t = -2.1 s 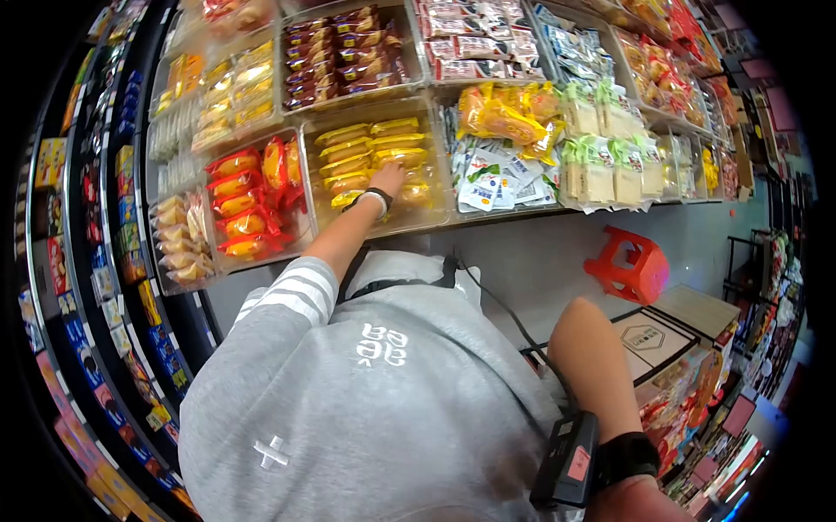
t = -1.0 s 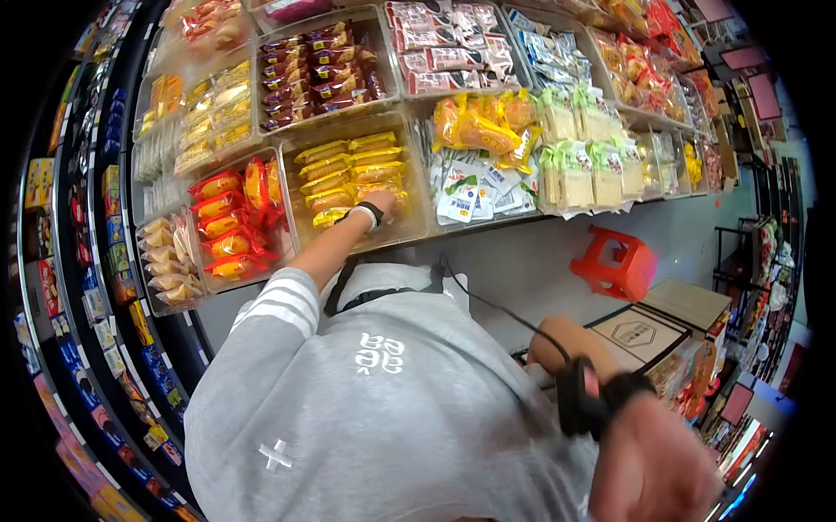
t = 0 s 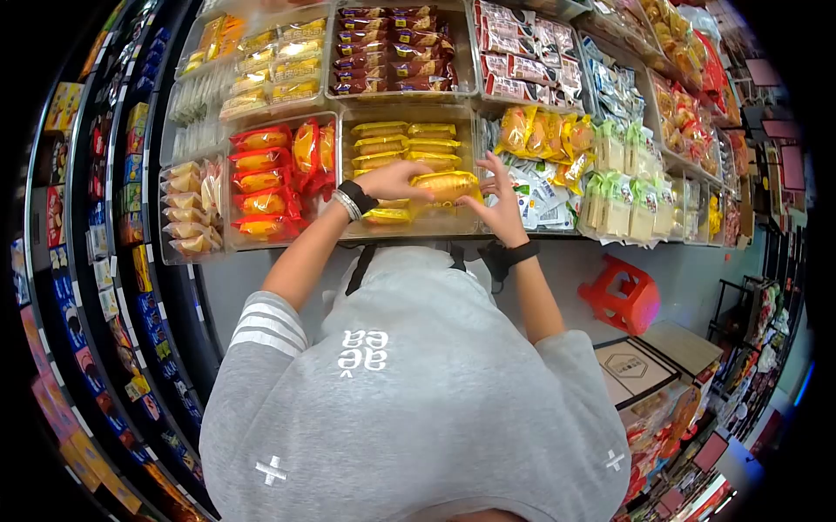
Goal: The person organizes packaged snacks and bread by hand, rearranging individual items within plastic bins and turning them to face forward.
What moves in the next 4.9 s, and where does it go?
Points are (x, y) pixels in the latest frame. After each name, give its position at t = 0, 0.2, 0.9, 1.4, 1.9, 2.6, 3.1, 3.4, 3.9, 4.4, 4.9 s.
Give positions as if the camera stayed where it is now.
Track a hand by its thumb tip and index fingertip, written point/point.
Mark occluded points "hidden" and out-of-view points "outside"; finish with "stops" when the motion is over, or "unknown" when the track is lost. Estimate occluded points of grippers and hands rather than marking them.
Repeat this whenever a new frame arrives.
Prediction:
yellow wrapped bread packet: (445, 185) (445, 198) (431, 210) (429, 210) (438, 209) (432, 214) stops
yellow wrapped bread packet: (515, 128) (515, 128) (515, 128) (515, 128) (515, 128) (515, 128) (521, 126) (490, 139) (428, 139) (388, 159) (383, 127)
left hand: (432, 198)/(438, 175) (433, 205)/(439, 181) (424, 212)/(421, 202) (409, 171)/(410, 164) (425, 175)/(424, 173) (418, 160)/(424, 149) (385, 202)/(387, 199) (422, 180)/(413, 153) (403, 137)/(394, 118) (364, 161)/(361, 148) (370, 138)/(370, 119)
right hand: (467, 191)/(484, 165) (459, 208)/(469, 189) (438, 210)/(442, 208) (419, 217)/(419, 204) (416, 221)/(423, 214) (437, 184)/(438, 184) (504, 123)/(517, 126) (491, 146)/(504, 136) (446, 169)/(454, 143) (406, 163)/(407, 146) (390, 125)/(403, 119)

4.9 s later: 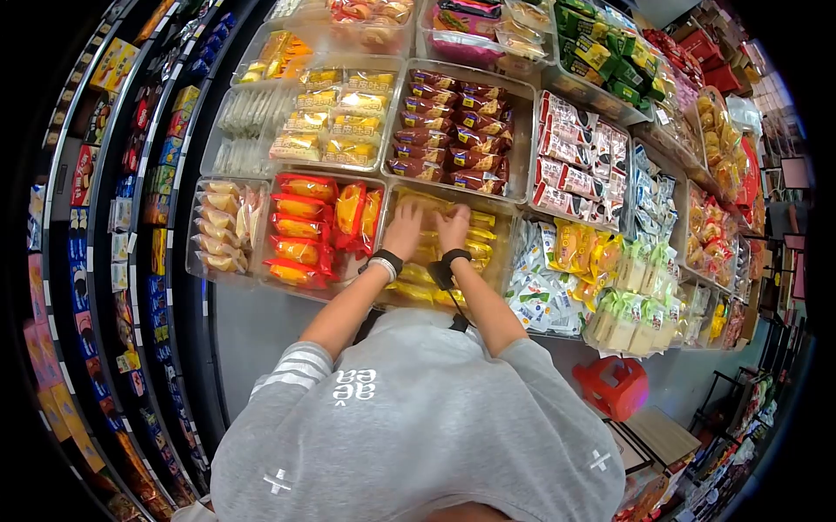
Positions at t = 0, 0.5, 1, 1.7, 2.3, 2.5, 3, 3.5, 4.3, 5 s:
yellow wrapped bread packet: (570, 247) (570, 247) (529, 230) (417, 227) (419, 228) (422, 232) (414, 231) stops
yellow wrapped bread packet: (590, 252) (590, 252) (590, 252) (590, 252) (590, 252) (590, 252) (589, 250) (427, 275) (419, 255) (407, 254)
yellow wrapped bread packet: (607, 254) (607, 254) (607, 254) (607, 254) (607, 254) (607, 254) (607, 254) (607, 254) (607, 254) (574, 265)
left hand: (414, 221)/(419, 202) (419, 227)/(415, 199) (416, 223)/(412, 200) (400, 239)/(404, 223) (404, 245)/(409, 224) (411, 255)/(414, 239) (409, 287)/(413, 278) (422, 280)/(423, 272) (398, 277)/(403, 254) (407, 299)/(409, 291)
right hand: (435, 209)/(449, 206) (529, 235)/(536, 232) (532, 256)/(545, 243) (426, 236)/(420, 229) (423, 246)/(418, 229) (464, 243)/(466, 229) (592, 262)/(603, 253) (438, 284)/(451, 261) (423, 257)/(437, 241) (576, 267)/(583, 265)

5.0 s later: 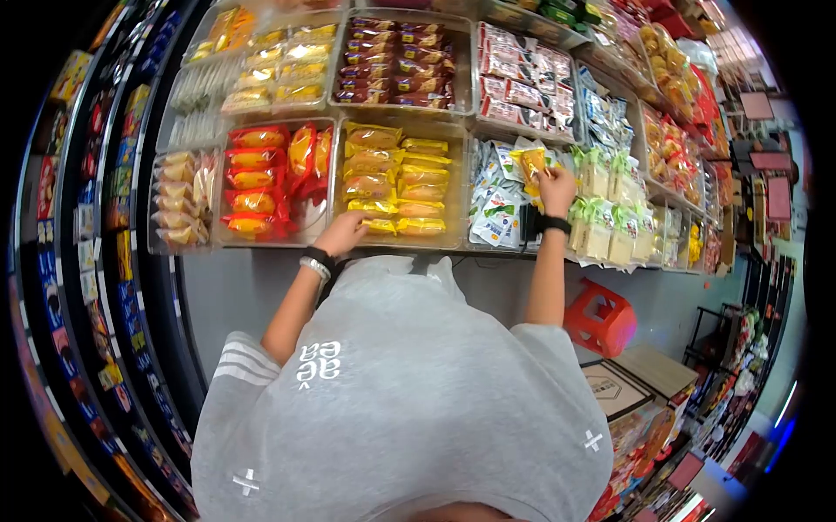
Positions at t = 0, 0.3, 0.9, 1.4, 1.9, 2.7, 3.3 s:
yellow wrapped bread packet: (533, 168) (377, 202) (364, 210) (369, 214) (369, 214) (369, 214) hidden
yellow wrapped bread packet: (556, 191) (556, 191) (556, 191) (558, 184) (388, 183) (423, 164) (424, 141)
left hand: (367, 223)/(368, 216) (352, 211)/(347, 211) (369, 215)/(365, 214) (361, 231)/(361, 225) (386, 198)/(392, 190) (410, 170)/(406, 152) (414, 141)/(408, 125)
right hand: (535, 170)/(542, 169) (402, 204)/(402, 201) (377, 211)/(383, 207) (553, 188)/(572, 187) (392, 216)/(400, 210) (430, 176)/(457, 144) (440, 146)/(442, 133)

